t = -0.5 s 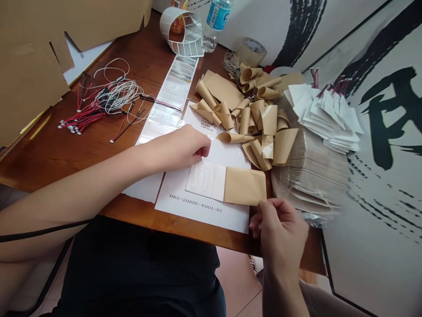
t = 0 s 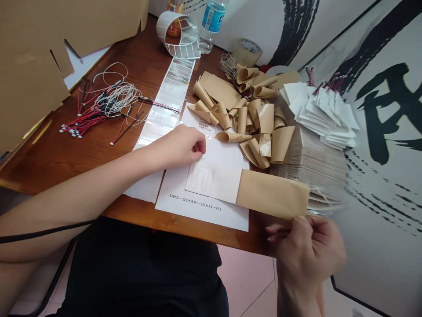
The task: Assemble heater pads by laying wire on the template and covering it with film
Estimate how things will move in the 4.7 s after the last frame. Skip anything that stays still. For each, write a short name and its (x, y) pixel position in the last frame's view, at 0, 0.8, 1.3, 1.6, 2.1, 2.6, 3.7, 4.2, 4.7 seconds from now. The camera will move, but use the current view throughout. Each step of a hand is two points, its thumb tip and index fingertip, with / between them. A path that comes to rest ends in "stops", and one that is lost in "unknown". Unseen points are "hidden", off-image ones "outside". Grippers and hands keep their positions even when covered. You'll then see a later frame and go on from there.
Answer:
brown backing paper sheet: (272, 195) (274, 170) (244, 174) (237, 175) (246, 180) (241, 176) (237, 183) (234, 182) (236, 187)
left hand: (195, 155)/(200, 156) (215, 163)/(230, 161) (232, 177)/(237, 179) (217, 161)/(232, 159) (224, 166)/(240, 166) (216, 174)/(228, 176) (229, 196)/(222, 178) (225, 197)/(217, 175) (119, 134)/(118, 133)
right hand: (293, 218)/(293, 222) (264, 193)/(272, 185) (252, 196)/(241, 191) (251, 198)/(241, 193) (254, 198)/(247, 196) (250, 198)/(245, 199) (236, 198)/(230, 181) (224, 205)/(235, 177) (245, 195)/(237, 197)

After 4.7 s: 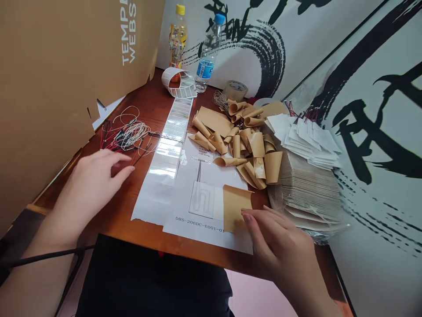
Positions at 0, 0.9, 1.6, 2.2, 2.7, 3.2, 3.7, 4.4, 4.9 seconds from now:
heating wire with red and black leads: (162, 137) (161, 139) (168, 132) (174, 131) (193, 158) (182, 178) (184, 181) (193, 181) (196, 183)
left hand: (137, 165)/(135, 163) (143, 146)/(149, 139) (157, 132)/(157, 134) (159, 127)/(162, 129) (186, 114)/(178, 140) (198, 175)/(184, 190) (200, 179)/(188, 179) (199, 178)/(189, 180) (201, 173)/(196, 181)
right hand: (245, 217)/(240, 219) (166, 141)/(169, 132) (185, 128)/(181, 131) (189, 130)/(192, 132) (222, 167)/(227, 165) (207, 176)/(209, 175) (206, 175)/(208, 173) (209, 174)/(209, 170) (211, 169)/(211, 172)

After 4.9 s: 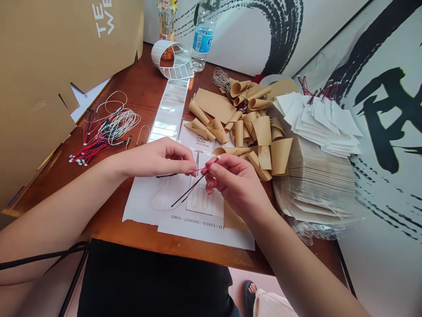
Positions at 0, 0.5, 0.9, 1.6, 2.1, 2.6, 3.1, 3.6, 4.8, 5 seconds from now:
heating wire with red and black leads: (191, 180) (189, 183) (190, 183) (191, 181) (193, 180) (193, 188) (202, 182) (218, 173) (204, 161) (203, 161)
left hand: (196, 170)/(190, 178) (206, 186)/(198, 180) (203, 179)/(199, 181) (205, 172)/(196, 175) (207, 154)/(201, 156) (209, 153)/(195, 156) (203, 156)/(200, 156) (203, 158)/(203, 160) (199, 152)/(200, 153) (197, 152)/(199, 149)
right hand: (207, 165)/(208, 168) (205, 166)/(213, 172) (206, 164)/(209, 171) (193, 175)/(196, 175) (188, 183)/(193, 186) (183, 193)/(192, 195) (206, 196)/(203, 201) (217, 189)/(210, 180) (209, 165)/(202, 162) (208, 165)/(203, 164)

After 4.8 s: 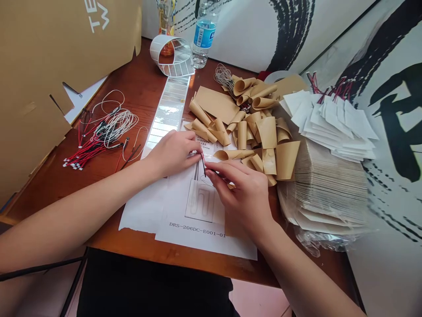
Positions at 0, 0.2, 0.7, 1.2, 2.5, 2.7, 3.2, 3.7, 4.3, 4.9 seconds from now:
heating wire with red and black leads: (204, 166) (203, 166) (201, 169) (211, 163) (219, 164) (217, 165) (200, 169) (201, 171) (198, 171) (199, 176)
right hand: (209, 171)/(202, 168) (209, 171)/(202, 170) (205, 173)/(198, 173) (215, 167)/(212, 163) (232, 173)/(224, 158) (218, 165)/(214, 159) (202, 175)/(199, 183) (196, 183)/(195, 189) (196, 184)/(195, 187) (190, 197)/(191, 208)

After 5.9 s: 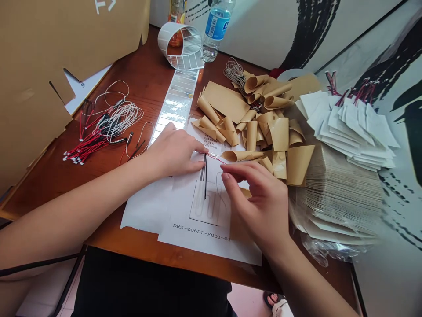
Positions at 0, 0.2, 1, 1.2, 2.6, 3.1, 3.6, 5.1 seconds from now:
left hand: (204, 160)/(205, 154) (206, 166)/(204, 154) (211, 159)/(203, 155) stops
right hand: (225, 174)/(219, 172) (227, 170)/(223, 161) (213, 201)/(212, 209) (215, 198)/(218, 204) (214, 200)/(215, 200) (216, 197)/(215, 198) (217, 198)/(211, 195) (215, 193)/(208, 196)

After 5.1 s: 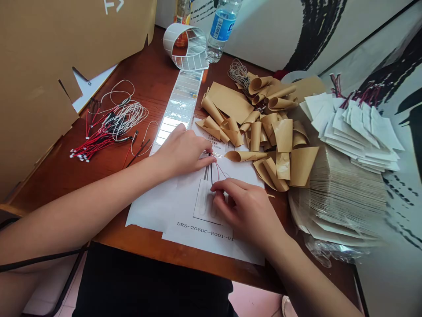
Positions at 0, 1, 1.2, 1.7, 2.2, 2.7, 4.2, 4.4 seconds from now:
left hand: (215, 159)/(206, 155) (212, 156)/(208, 153) (213, 159)/(208, 153) (211, 165)/(208, 153) (213, 165)/(209, 153) (213, 165)/(211, 152) (211, 174)/(209, 152) (211, 175)/(210, 152)
right hand: (219, 193)/(212, 195) (212, 190)/(201, 191) (209, 191)/(201, 193) (211, 189)/(203, 194) (211, 189)/(203, 194) (214, 189)/(206, 194) (210, 190)/(202, 197) (209, 190)/(203, 196)

